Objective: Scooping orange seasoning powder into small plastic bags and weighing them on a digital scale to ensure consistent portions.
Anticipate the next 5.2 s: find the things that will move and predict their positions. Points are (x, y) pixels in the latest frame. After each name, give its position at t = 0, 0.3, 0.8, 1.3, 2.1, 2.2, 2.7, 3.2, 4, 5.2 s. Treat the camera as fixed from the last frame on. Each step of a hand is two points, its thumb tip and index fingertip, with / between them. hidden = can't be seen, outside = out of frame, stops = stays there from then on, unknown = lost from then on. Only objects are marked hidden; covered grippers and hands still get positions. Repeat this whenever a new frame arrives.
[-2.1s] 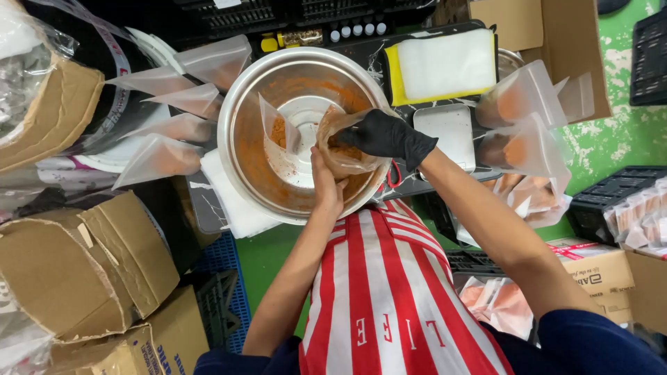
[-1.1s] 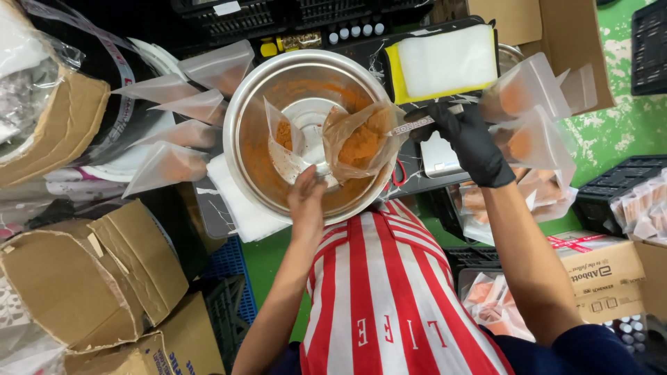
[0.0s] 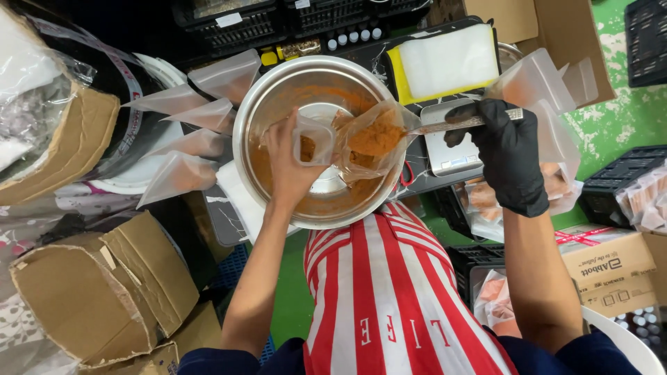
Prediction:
metal spoon: (429, 128) (372, 135) (409, 117) (368, 128) (375, 140) (379, 138) (410, 133) (442, 133) (363, 127) (402, 133)
small frosted stand-up pouch: (312, 144) (330, 140) (301, 137) (292, 144) (292, 144) (292, 144) (296, 138) (300, 147) (300, 138) (297, 149)
left hand: (340, 160)/(297, 110) (346, 167)/(311, 110) (329, 156)/(276, 107) (332, 163)/(320, 165) (331, 156)/(336, 159) (329, 157)/(335, 160) (327, 163)/(262, 106) (325, 161)/(281, 115) (324, 156)/(281, 112) (322, 174)/(278, 163)
right hand: (475, 91)/(459, 111) (387, 120)/(368, 129) (423, 116)/(415, 114) (371, 133)/(368, 128) (371, 128)/(372, 150) (377, 123)/(375, 138) (437, 110)/(428, 119) (484, 103)/(482, 127) (377, 134)/(367, 127) (418, 108)/(411, 118)

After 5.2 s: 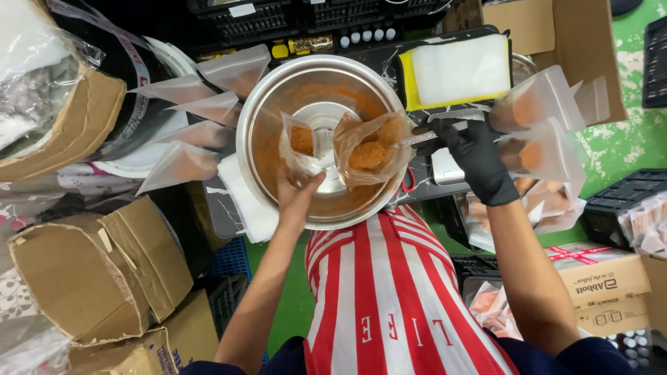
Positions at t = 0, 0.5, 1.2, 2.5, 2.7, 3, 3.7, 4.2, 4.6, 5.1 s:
metal spoon: (406, 142) (413, 149) (401, 141) (372, 137) (376, 152) (533, 126) (631, 131) (643, 126) (666, 134) outside
small frosted stand-up pouch: (300, 147) (305, 140) (312, 149) (319, 132) (323, 135) (382, 170) (484, 144) (477, 142) (483, 145) (515, 154)
left hand: (324, 174)/(281, 160) (327, 157)/(285, 109) (325, 173)/(297, 122) (340, 150)/(302, 99) (345, 156)/(310, 101) (417, 198)/(383, 109) (484, 181)/(477, 116) (451, 177)/(448, 133) (484, 178)/(462, 125) (492, 160)/(487, 126)
right hand: (425, 118)/(417, 127) (435, 126)/(423, 138) (441, 117)/(431, 124) (386, 159)/(379, 145) (398, 164)/(388, 159) (617, 132)/(577, 129) outside outside outside outside

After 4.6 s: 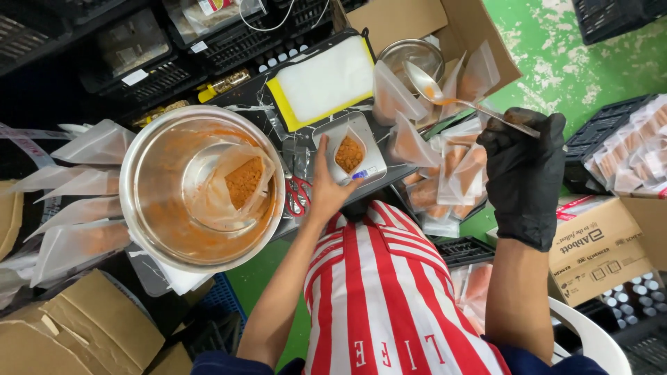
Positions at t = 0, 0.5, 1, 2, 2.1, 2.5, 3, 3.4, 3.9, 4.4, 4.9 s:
metal spoon: (471, 105) (483, 171) (381, 168) (235, 202) (230, 206) (419, 152) (462, 130) (433, 119) (466, 136) (433, 183) (377, 198)
small frosted stand-up pouch: (349, 150) (374, 153) (331, 166) (121, 222) (120, 232) (292, 159) (352, 152) (352, 152) (350, 153) (359, 163) (341, 179)
left hand: (362, 181)/(322, 136) (359, 162)/(338, 134) (286, 175)/(282, 143) (142, 238)/(97, 231) (166, 241)/(111, 229) (321, 185)/(291, 142) (335, 193)/(311, 155) (330, 216)/(316, 191) (350, 182)/(327, 139) (337, 178)/(338, 151) (315, 168)/(300, 154)
right hand: (557, 120)/(515, 118) (535, 148)/(493, 164) (429, 139)/(400, 161) (238, 204)/(230, 199) (237, 211)/(228, 203) (471, 162)/(447, 157) (523, 134)/(493, 140) (489, 108)/(467, 133) (530, 131)/(517, 161) (460, 161)/(442, 170) (424, 195)/(389, 195)

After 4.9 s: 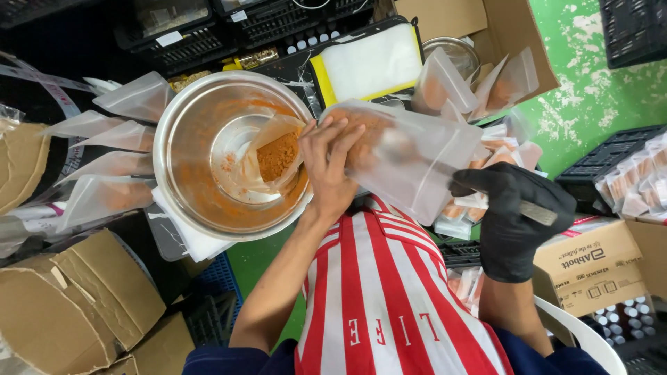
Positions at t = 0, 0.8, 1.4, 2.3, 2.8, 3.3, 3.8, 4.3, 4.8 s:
metal spoon: (450, 173) (461, 178) (543, 169) (293, 157) (291, 172) (289, 167) (278, 154) (349, 158) (496, 156)
small frosted stand-up pouch: (398, 156) (409, 149) (410, 120) (393, 129) stops
left hand: (369, 144)/(360, 127) (365, 132)/(372, 114) (371, 137)/(374, 104) (343, 173)/(332, 146) (329, 170)/(318, 165) (400, 169)/(382, 115) (406, 175)/(389, 112) (383, 197)/(383, 124) (380, 184)/(394, 93)
right hand: (506, 172)/(461, 172) (539, 179)/(528, 212) (661, 204)/(623, 215) (295, 161)/(295, 152) (325, 149)/(333, 133) (289, 173)/(285, 159) (277, 149)/(276, 146) (374, 150)/(368, 140) (538, 169)/(530, 164)

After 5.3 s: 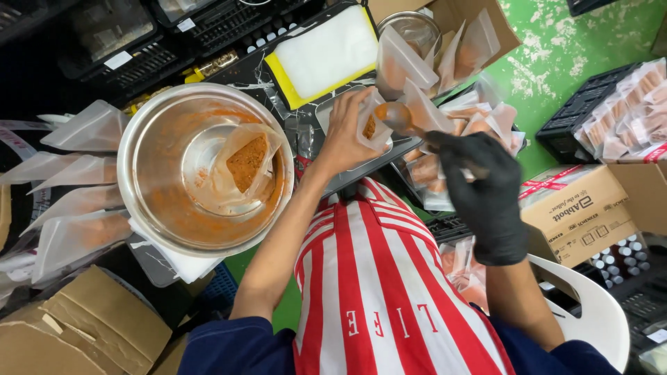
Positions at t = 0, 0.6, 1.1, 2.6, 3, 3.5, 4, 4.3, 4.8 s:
metal spoon: (425, 136) (434, 115) (276, 166) (270, 168) (371, 152) (383, 138) (417, 123) (340, 153) (230, 168)
small frosted stand-up pouch: (373, 123) (368, 114) (357, 114) (357, 114) (357, 114) (367, 104) (358, 113) stops
left hand: (388, 149)/(373, 89) (390, 139)/(359, 78) (300, 209)/(306, 215) (292, 232)/(293, 219) (382, 155)/(340, 77) (384, 130)/(349, 72) (385, 145)/(340, 76) (352, 216)/(330, 159) (207, 223)/(199, 211)
right hand: (448, 147)/(432, 137) (453, 137)/(443, 130) (285, 163)/(279, 159) (296, 164)/(293, 160) (411, 162)/(402, 157) (391, 159)/(381, 142) (438, 148)/(427, 139) (366, 163)/(356, 161) (229, 167)/(229, 163)

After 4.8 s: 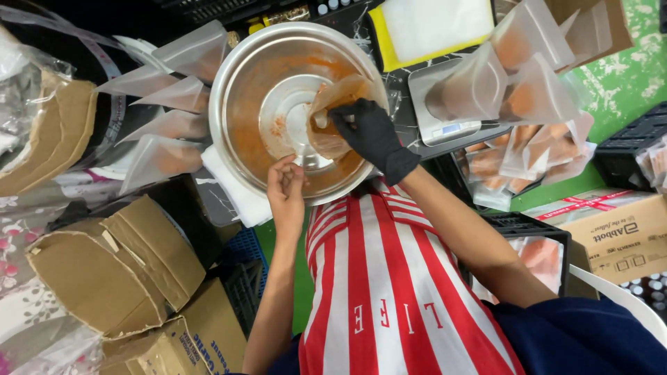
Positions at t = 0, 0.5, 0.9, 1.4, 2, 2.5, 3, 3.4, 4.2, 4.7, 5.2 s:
metal spoon: (331, 119) (411, 114) (542, 111) (585, 109) (635, 79) (525, 98) (334, 121) (360, 119) (349, 123) (343, 114) (364, 108)
small frosted stand-up pouch: (469, 91) (469, 91) (469, 91) (479, 86) (497, 76) (473, 90) stops
left hand: (298, 170)/(294, 157) (319, 175)/(315, 158) (412, 159)/(414, 146) (488, 113)/(481, 47) (507, 102)/(497, 34) (452, 170)/(445, 125) (291, 131)/(297, 130) (289, 133)/(292, 128) (341, 174)/(341, 160) (297, 121)/(312, 117) (290, 129)/(303, 121)
right hand: (332, 117)/(331, 113) (439, 104)/(437, 102) (603, 120)/(586, 120) (617, 120)/(610, 108) outside/(649, 84) (571, 104)/(548, 94) (327, 121)/(328, 116) (368, 112)/(360, 109) (356, 127)/(352, 122) (348, 108)/(342, 105) (376, 101)/(370, 96)

